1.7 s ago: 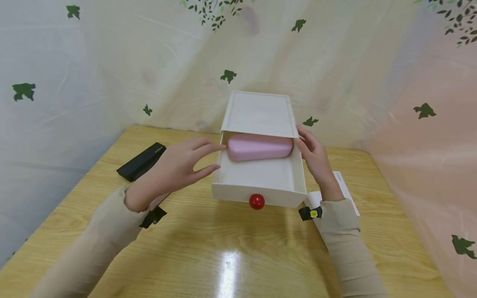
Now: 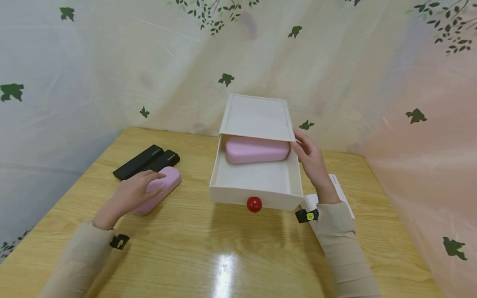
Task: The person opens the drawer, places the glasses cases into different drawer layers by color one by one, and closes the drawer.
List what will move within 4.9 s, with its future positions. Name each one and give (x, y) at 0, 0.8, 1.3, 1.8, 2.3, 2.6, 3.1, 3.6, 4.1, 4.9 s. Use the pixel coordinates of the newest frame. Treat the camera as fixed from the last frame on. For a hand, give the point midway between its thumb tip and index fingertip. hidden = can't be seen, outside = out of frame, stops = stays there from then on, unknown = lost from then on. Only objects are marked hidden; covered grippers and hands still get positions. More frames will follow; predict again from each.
pink glasses case: (158, 190) (157, 193) (162, 194) (172, 199) (173, 199) (173, 197) (176, 186) (174, 164) (184, 150) (245, 153)
left hand: (164, 183) (159, 189) (164, 193) (173, 199) (172, 201) (171, 198) (170, 189) (167, 170) (177, 154) (236, 156)

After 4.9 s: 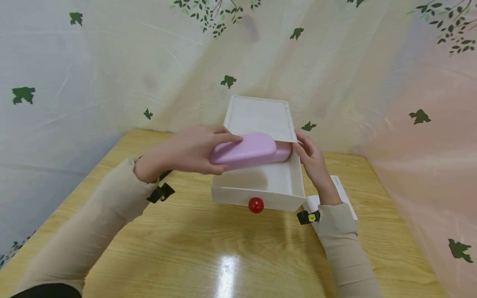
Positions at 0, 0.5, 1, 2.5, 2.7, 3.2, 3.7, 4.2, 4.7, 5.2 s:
pink glasses case: (244, 151) (266, 158) (263, 172) (259, 174) (257, 173) stops
left hand: (235, 155) (258, 161) (259, 174) (258, 176) (257, 171) (252, 176) (254, 195) (254, 213) (255, 221) (256, 219)

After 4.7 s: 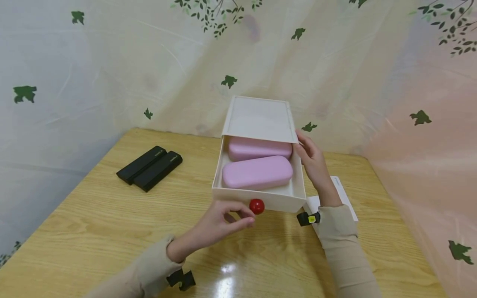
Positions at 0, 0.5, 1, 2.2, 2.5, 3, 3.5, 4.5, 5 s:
white drawer with red knob: (259, 190) (259, 190) (258, 189) (259, 178) (259, 173) (260, 164) (260, 159) (259, 152) (259, 151)
left hand: (255, 222) (257, 220) (259, 212) (261, 198) (261, 191) (261, 180) (261, 171) (261, 161) (261, 159)

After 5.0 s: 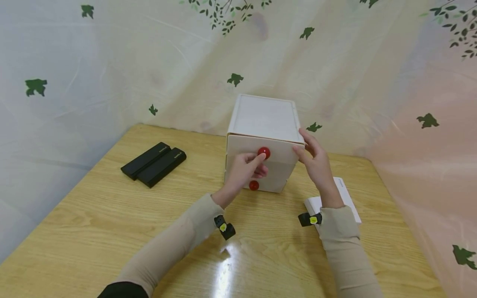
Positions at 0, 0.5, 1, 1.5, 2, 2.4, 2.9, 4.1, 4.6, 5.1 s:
left hand: (267, 158) (267, 157) (266, 161) (261, 168) (258, 174) stops

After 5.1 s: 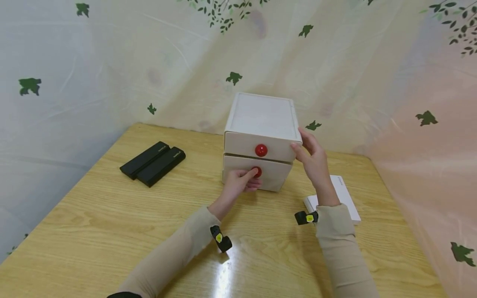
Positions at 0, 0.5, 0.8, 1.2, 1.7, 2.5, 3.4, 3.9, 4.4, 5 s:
white drawer with red knob: (257, 170) (257, 171) (257, 171) (256, 172) (256, 176) (256, 181) (256, 187) stops
left hand: (259, 173) (258, 176) (258, 178) (258, 182) (258, 188) (258, 202) (256, 213) (256, 217) (253, 218) (223, 211)

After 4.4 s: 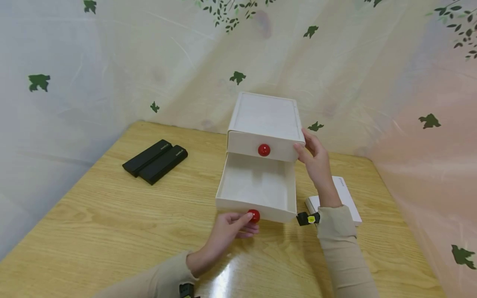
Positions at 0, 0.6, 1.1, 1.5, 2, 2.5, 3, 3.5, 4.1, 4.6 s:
black glasses case: (164, 165) (164, 165) (164, 165) (164, 165) (164, 165) (166, 163) (167, 163) (176, 170) (182, 173) (182, 173)
left hand: (255, 217) (226, 210) (207, 200) (184, 174) (171, 160) (168, 157) (167, 159) (178, 167) (184, 171) (183, 172)

